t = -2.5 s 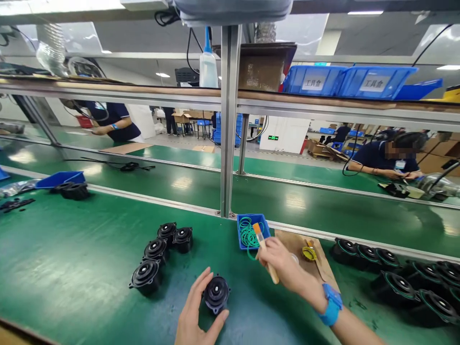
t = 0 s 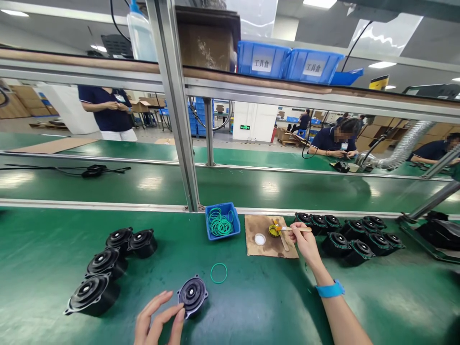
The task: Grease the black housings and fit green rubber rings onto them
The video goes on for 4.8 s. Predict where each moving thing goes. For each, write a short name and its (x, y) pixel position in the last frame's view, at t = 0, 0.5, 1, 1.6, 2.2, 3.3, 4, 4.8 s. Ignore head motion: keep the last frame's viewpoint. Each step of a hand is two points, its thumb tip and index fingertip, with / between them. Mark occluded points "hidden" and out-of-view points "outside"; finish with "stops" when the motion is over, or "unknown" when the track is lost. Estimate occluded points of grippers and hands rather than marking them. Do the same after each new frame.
wooden-handled brush: (293, 229) (298, 229) (298, 230) (302, 229) (223, 271) (220, 277) (219, 278) (225, 303)
black round housing: hidden (193, 296) (192, 295) (192, 296) (193, 297) (200, 309) stops
green rubber ring: (219, 273) (219, 273) (219, 273) (219, 273) (215, 274) (200, 310) stops
right hand: (291, 224)/(291, 229) (298, 223)/(296, 228) (298, 221)/(294, 227) (306, 222)/(298, 225) (221, 280)/(224, 291) (210, 319)/(219, 304) (208, 325)/(215, 304) (216, 320)/(210, 328)

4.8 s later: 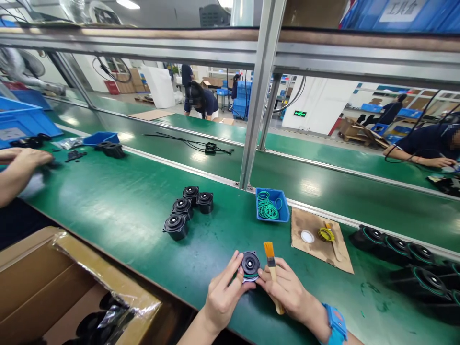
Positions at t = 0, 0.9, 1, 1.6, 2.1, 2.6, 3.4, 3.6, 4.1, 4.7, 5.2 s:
wooden-handled brush: (274, 276) (293, 242) (287, 244) (290, 259) (285, 282) (270, 274) (253, 232) (252, 233) (254, 230) (275, 248) (263, 269)
left hand: (248, 280)/(248, 269) (252, 276)/(242, 251) (252, 278)/(240, 251) (251, 277)/(242, 252) (252, 278)/(242, 252) (253, 276)/(244, 253) (254, 281)/(236, 247) stops
right hand: (265, 285)/(258, 288) (306, 240)/(282, 231) (298, 234)/(279, 239) (283, 254)/(281, 269) (278, 277)/(277, 286) (254, 272)/(262, 287) (246, 224)/(251, 238) (249, 219)/(251, 235) (246, 219)/(252, 235) (265, 240)/(276, 270) (253, 264)/(255, 278)

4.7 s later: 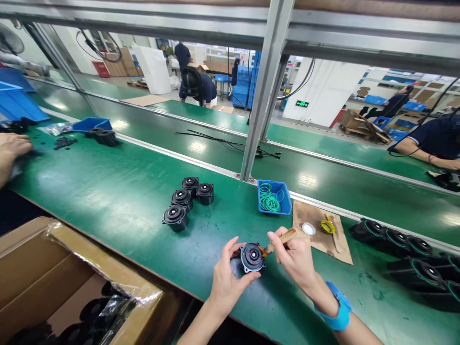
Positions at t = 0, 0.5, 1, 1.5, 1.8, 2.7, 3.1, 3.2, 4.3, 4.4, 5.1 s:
wooden-handled brush: (279, 241) (268, 263) (299, 259) (297, 243) (285, 246) (432, 254) hidden hidden (278, 210) (274, 217) (272, 248)
black round housing: (251, 258) (250, 257) (252, 258) (254, 264) (258, 272) (385, 258) (392, 261) stops
black round housing: (205, 193) (205, 193) (205, 193) (205, 193) (205, 193) (205, 193) (205, 193) (206, 188) (246, 257) stops
green rubber ring: (252, 257) (251, 256) (252, 256) (255, 263) (257, 271) hidden hidden hidden (400, 257) stops
green rubber ring: hidden hidden hidden hidden hidden hidden hidden hidden (260, 226) (256, 235) (246, 256)
left hand: (255, 271)/(237, 239) (254, 270)/(238, 240) (253, 271)/(238, 239) (251, 275)/(240, 242) (244, 287)/(244, 242) (245, 261)/(237, 239) (216, 217)/(224, 199) (207, 202)/(215, 181) (243, 269)/(235, 232) (243, 269)/(236, 233) (246, 265)/(246, 240)
right hand: (269, 234)/(279, 263) (258, 259)/(258, 272) (291, 258)/(283, 263) (292, 245)/(279, 242) (276, 277)/(281, 266) (387, 248)/(403, 252) unknown

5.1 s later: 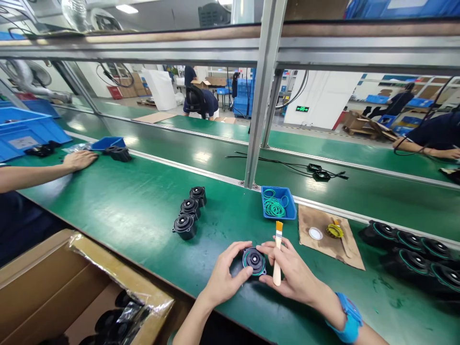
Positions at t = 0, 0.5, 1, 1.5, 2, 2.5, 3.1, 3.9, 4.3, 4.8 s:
wooden-handled brush: (278, 253) (279, 248) (276, 246) (285, 262) (287, 260) (293, 236) (282, 244) (286, 243) (284, 239) (282, 246)
left hand: (254, 270)/(253, 245) (248, 255)/(252, 241) (248, 246)/(250, 244) (252, 269)/(251, 263) (250, 268)/(253, 264) (260, 271)/(249, 249) (260, 272)/(249, 251) (259, 272)/(250, 250) (260, 273)/(251, 250) (250, 265)/(251, 256)
right hand: (260, 277)/(268, 267) (263, 273)/(269, 262) (262, 279)/(259, 251) (268, 269)/(265, 262) (273, 272)/(270, 276) (292, 227)/(285, 242) (275, 235)/(277, 263) (279, 235)/(283, 262) (278, 234)/(278, 256) (278, 238)/(277, 258)

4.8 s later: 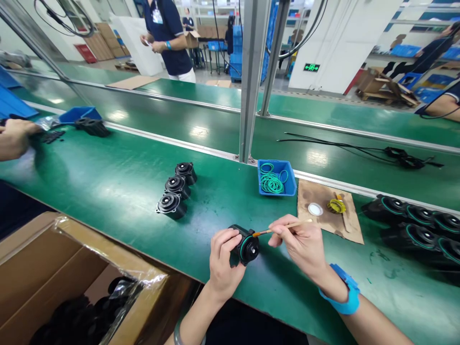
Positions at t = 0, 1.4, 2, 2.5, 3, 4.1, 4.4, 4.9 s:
wooden-handled brush: (277, 229) (273, 260) (273, 277) (291, 215) (324, 213) (304, 163) (264, 151) (271, 157)
black round housing: (244, 246) (248, 247) (247, 244) (243, 244) (303, 225) (392, 234) stops
green rubber ring: (249, 249) (251, 246) (252, 243) (247, 241) (312, 227) (401, 231) stops
left hand: (241, 245)/(242, 238) (244, 248)/(246, 234) (248, 250)/(245, 230) (249, 249)/(239, 232) (260, 254)/(256, 237) (187, 203)/(164, 187) (183, 201)/(156, 185) (196, 182)/(194, 166)
right hand: (272, 222)/(270, 242) (262, 265)/(256, 265) (267, 281)/(270, 288) (277, 220)/(276, 226) (306, 238)/(316, 225) (300, 177)/(298, 178) (265, 162)/(262, 160) (277, 164)/(270, 168)

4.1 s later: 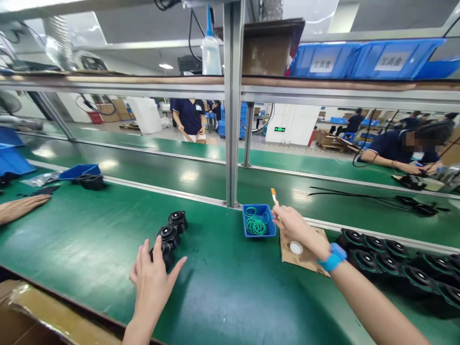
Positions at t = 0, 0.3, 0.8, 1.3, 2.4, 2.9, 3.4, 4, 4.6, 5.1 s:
wooden-handled brush: (277, 206) (247, 197) (253, 202) (266, 210) (234, 293) (236, 307) (250, 254) (237, 268) stops
black round housing: (162, 255) (160, 255) (163, 262) (188, 276) (212, 298) (214, 298) (215, 290) stops
black round housing: (169, 236) (169, 236) (173, 241) (204, 255) stops
black round housing: (178, 221) (178, 221) (182, 225) (217, 239) stops
green rubber ring: hidden hidden hidden hidden (209, 301) (211, 297) (213, 289) stops
left hand: (179, 252)/(159, 237) (174, 250)/(150, 235) (188, 230)/(187, 214) (198, 263)/(193, 235) (211, 319)/(202, 308) (203, 314)/(212, 315) (220, 298)/(207, 279) (222, 298)/(207, 280) (222, 300)/(208, 281) (223, 304)/(209, 280)
right hand: (277, 218)/(275, 219) (249, 206)/(246, 205) (258, 207)/(253, 211) (265, 216)/(263, 219) (219, 312)/(214, 290) (228, 317)/(219, 323) (251, 242)/(240, 256) (228, 260)/(234, 274) (230, 261)/(234, 280) (229, 264)/(234, 286)

